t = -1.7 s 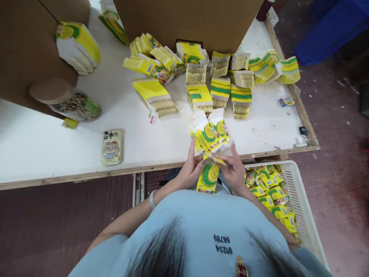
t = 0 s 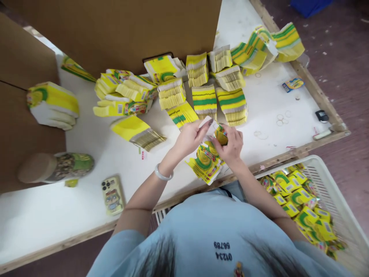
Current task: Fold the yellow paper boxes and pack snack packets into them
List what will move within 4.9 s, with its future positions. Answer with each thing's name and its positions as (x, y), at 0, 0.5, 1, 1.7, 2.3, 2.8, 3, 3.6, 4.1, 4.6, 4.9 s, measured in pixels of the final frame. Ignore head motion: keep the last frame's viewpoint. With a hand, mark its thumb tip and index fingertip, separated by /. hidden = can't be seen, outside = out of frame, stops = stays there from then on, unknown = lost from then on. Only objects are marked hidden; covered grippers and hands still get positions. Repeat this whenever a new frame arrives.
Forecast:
yellow paper box: (216, 134) (213, 151) (203, 176) (189, 191) (228, 181) hidden hidden hidden hidden hidden hidden
yellow paper box: (206, 158) (206, 158) (206, 158) (206, 158) (206, 158) (201, 148) (198, 151) (204, 161) (203, 188) stops
left hand: (212, 123)/(209, 133) (216, 164)/(214, 137) (201, 172)/(195, 150) (184, 178)/(192, 166) (194, 154)/(187, 141) (184, 136)/(187, 141) (178, 144)/(185, 147) (197, 166)/(202, 149) (196, 184)/(198, 169) (194, 176)/(200, 165) (197, 176)/(203, 166)
right hand: (210, 135)/(218, 125) (219, 142)/(210, 140) (210, 165)/(213, 156) (192, 188)/(189, 173) (234, 170)/(230, 164) (210, 152)/(216, 136) (190, 153)/(194, 139) (205, 148)/(207, 148) (203, 171)/(199, 174) (200, 184)/(197, 170) (202, 186)/(200, 170)

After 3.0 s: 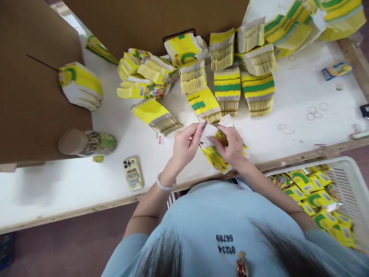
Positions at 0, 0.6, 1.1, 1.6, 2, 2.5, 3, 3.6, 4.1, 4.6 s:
yellow paper box: (216, 138) (221, 149) (218, 175) (216, 175) (219, 175) (217, 175) (299, 183) hidden hidden hidden
yellow paper box: hidden hidden hidden (218, 143) (218, 143) (218, 143) (220, 146) (217, 144) (223, 142) (209, 159)
left hand: (201, 128)/(205, 132) (217, 152)/(221, 137) (213, 170)/(215, 156) (212, 162)/(217, 152) (215, 162)/(220, 153) (211, 161)/(218, 152) (211, 128)/(201, 120) (214, 154)/(211, 127) unknown
right hand: (210, 138)/(214, 125) (228, 135)/(227, 136) (222, 158)/(216, 161) (217, 171)/(214, 157) (220, 173)/(218, 157) (220, 176)/(213, 157) (293, 163)/(290, 160) (220, 138)/(218, 127) (215, 131)/(220, 126) (209, 153)/(213, 137)

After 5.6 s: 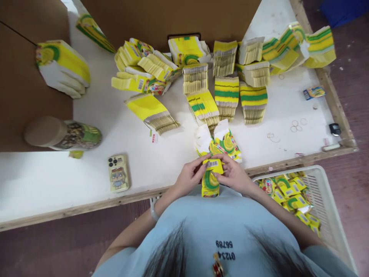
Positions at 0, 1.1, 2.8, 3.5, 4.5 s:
yellow paper box: (212, 148) (214, 151) (211, 168) (212, 177) (282, 191)
left hand: (207, 165)/(212, 157) (207, 134)/(201, 124) (207, 165)/(200, 144) (209, 164)/(215, 158) (205, 128)/(200, 130)

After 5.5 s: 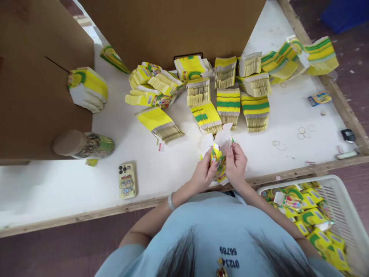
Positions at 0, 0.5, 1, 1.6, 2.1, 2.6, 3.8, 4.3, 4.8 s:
yellow paper box: (220, 158) (215, 177) (214, 187) (214, 186) (216, 186) hidden hidden hidden hidden
yellow paper box: hidden hidden (217, 156) (217, 156) (217, 156) (214, 156) (223, 163) (218, 181) (218, 188)
left hand: (218, 164)/(220, 147) (211, 175)/(210, 156) (207, 172)/(213, 160) (208, 172)/(216, 164) (207, 171)/(215, 159) (210, 138)/(205, 139) (221, 163)/(224, 154) (211, 174)/(210, 158) (210, 174)/(220, 168)
right hand: (227, 147)/(222, 147) (222, 168)/(220, 163) (219, 183)/(214, 172) (215, 181)/(210, 167) (219, 177)/(209, 170) (297, 185)/(304, 179) (231, 152)/(223, 149) (223, 170)/(220, 162) (220, 189)/(217, 176)

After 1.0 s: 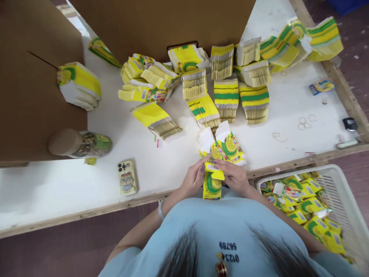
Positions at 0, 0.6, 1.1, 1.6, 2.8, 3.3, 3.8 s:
yellow paper box: (215, 151) (215, 151) (215, 151) (212, 151) (221, 157) (217, 175) (217, 182)
left hand: (205, 167)/(212, 155) (207, 166)/(214, 158) (205, 166)/(213, 154) (208, 132)/(203, 133) (219, 158)/(222, 148) (210, 169)/(208, 153) (208, 168)/(218, 162)
right hand: (218, 177)/(212, 166) (214, 175)/(208, 162) (217, 171)/(208, 165) (296, 176)/(303, 170) (229, 145)/(221, 143) (221, 164)/(218, 157) (219, 183)/(216, 170)

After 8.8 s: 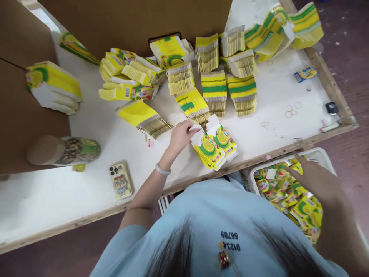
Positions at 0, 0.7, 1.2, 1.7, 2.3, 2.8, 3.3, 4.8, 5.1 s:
yellow paper box: (207, 145) (218, 143) (213, 152) (211, 172) (209, 173) (211, 174) (290, 189) hidden hidden
yellow paper box: hidden hidden hidden hidden (208, 145) (208, 145) (205, 142) (210, 152) (208, 165)
left hand: (198, 128)/(193, 130) (220, 166)/(212, 132) (208, 155)/(212, 144) (208, 168)/(208, 156) (203, 161)/(210, 152) (203, 160)/(206, 145) (195, 125)/(191, 129) (207, 155)/(210, 147) (203, 162)/(194, 142)
right hand: (282, 161)/(287, 156) (220, 140)/(212, 130) (216, 141)/(218, 144) (217, 158)/(212, 161) (211, 172)/(207, 158) (214, 168)/(205, 160) unknown

